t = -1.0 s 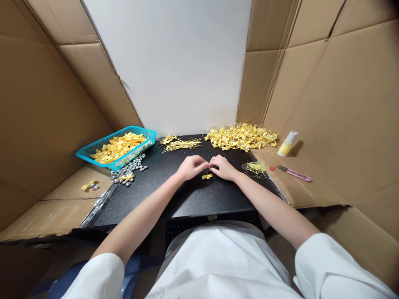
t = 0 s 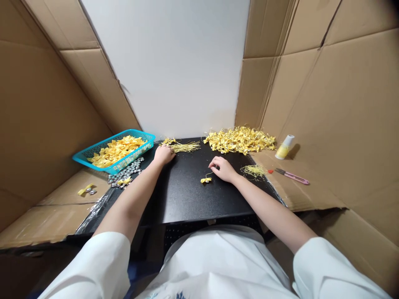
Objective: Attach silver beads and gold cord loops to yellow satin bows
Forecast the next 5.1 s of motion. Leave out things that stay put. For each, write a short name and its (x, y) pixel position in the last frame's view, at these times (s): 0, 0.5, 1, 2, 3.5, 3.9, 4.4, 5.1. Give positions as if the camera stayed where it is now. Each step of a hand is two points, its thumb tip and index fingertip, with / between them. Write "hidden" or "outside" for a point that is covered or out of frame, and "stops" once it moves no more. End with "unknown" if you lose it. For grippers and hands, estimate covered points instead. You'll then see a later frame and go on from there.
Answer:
gold cord piece: hidden (176, 136) (207, 161) (206, 160) (209, 165) stops
left hand: (176, 154)/(174, 151) (176, 141)/(173, 144) (199, 159)/(202, 166) (203, 160)/(203, 165) (210, 163)/(208, 162) (211, 163)/(209, 163) (212, 164)/(209, 164) (208, 162)/(207, 163)
right hand: (212, 168)/(210, 170) (211, 164)/(207, 159) (212, 160)/(209, 162) stops

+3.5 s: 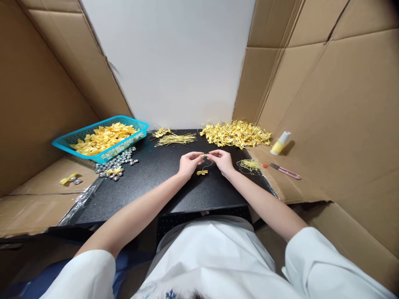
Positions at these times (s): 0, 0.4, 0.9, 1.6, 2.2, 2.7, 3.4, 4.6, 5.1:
yellow satin bow with silver bead: (202, 173) (202, 173) (202, 173) (202, 173) (202, 173) (205, 172) (203, 169) (203, 163) (205, 155)
left hand: (207, 155)/(204, 155) (208, 155)/(205, 155) (208, 157)/(205, 156) (205, 154)/(204, 155) (207, 159)/(206, 158) (203, 177)/(201, 174) (207, 171)/(201, 176) (204, 171)/(200, 171) (207, 154)/(204, 158)
right hand: (206, 155)/(208, 154) (206, 154)/(209, 154) (206, 154)/(209, 154) (204, 156)/(207, 155) (207, 155)/(207, 158) (205, 160)/(206, 162) (206, 168)/(207, 169) (202, 157)/(203, 157) (207, 153)/(208, 156)

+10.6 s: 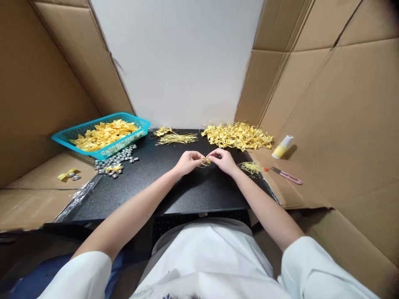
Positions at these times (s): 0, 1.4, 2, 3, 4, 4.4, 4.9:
yellow satin bow with silver bead: (205, 160) (201, 158) (204, 160) (205, 159) (208, 152) (205, 156) (207, 163)
gold cord piece: (204, 164) (201, 162) (203, 162) (205, 162) (202, 154) (200, 157) (200, 163)
left hand: (209, 161)/(205, 161) (198, 160)/(198, 160) (203, 160)/(201, 162) (208, 159)/(203, 161) (207, 153)/(206, 155) (205, 157)/(203, 159) (206, 164)/(203, 166)
right hand: (208, 156)/(208, 158) (216, 149)/(218, 156) (212, 146)/(212, 153) (206, 157)/(206, 153) (203, 156)/(206, 163) (205, 159)/(208, 167) (210, 156)/(212, 162)

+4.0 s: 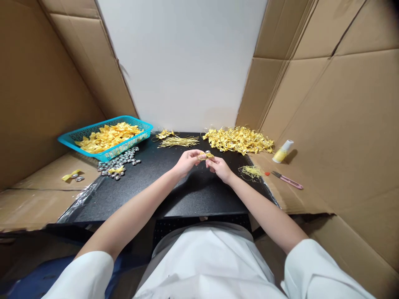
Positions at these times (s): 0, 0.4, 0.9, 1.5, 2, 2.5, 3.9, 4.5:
yellow satin bow with silver bead: (209, 155) (206, 159) (208, 166) (210, 168) (215, 176) (213, 169) (208, 162) (208, 159)
gold cord piece: (203, 157) (201, 160) (201, 166) (206, 172) (212, 183) (210, 172) (204, 163) (205, 160)
sewing needle with yellow thread: hidden hidden hidden (215, 160) (217, 159) (220, 158) (223, 157) (219, 160)
left hand: (208, 156)/(207, 158) (206, 160)/(205, 162) (207, 167)/(204, 169) (211, 169)/(206, 169) (214, 180)/(210, 180) (214, 169)/(207, 170) (206, 165)/(208, 158) (209, 161)/(205, 159)
right hand: (204, 159)/(207, 167) (206, 163)/(209, 170) (211, 160)/(213, 166) (218, 154)/(217, 154) (214, 154)/(212, 154) (223, 144)/(225, 148) (225, 144)/(228, 148) (220, 151)/(222, 160)

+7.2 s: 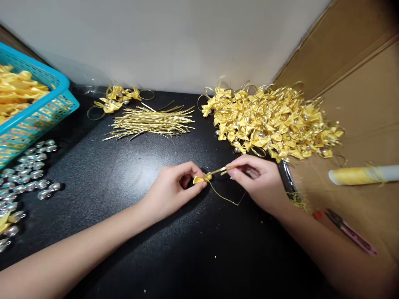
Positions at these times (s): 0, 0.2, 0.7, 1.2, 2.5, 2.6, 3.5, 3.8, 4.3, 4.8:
yellow satin bow with silver bead: (203, 179) (206, 178) (206, 175) (193, 169) (199, 182) (200, 181) (205, 177) stops
gold cord piece: (219, 170) (231, 148) (236, 163) (235, 165) (190, 233) (216, 228) (206, 181) (209, 189) (207, 218) (211, 222)
left hand: (205, 184)/(202, 184) (202, 179)/(201, 182) (204, 187)/(210, 185) (197, 156)/(195, 163) (195, 169)/(186, 162) (200, 185)/(195, 175) (203, 182)/(204, 185) (214, 186)/(218, 182) (214, 203)/(213, 198) (218, 211)/(218, 194)
right hand: (226, 170)/(225, 171) (228, 166)/(231, 166) (232, 161)/(234, 164) (230, 163)/(232, 166) (206, 208)/(204, 212) (211, 196)/(210, 200) (217, 181)/(215, 180) (215, 190)/(218, 185) (211, 209)/(218, 205) (213, 202)/(217, 206)

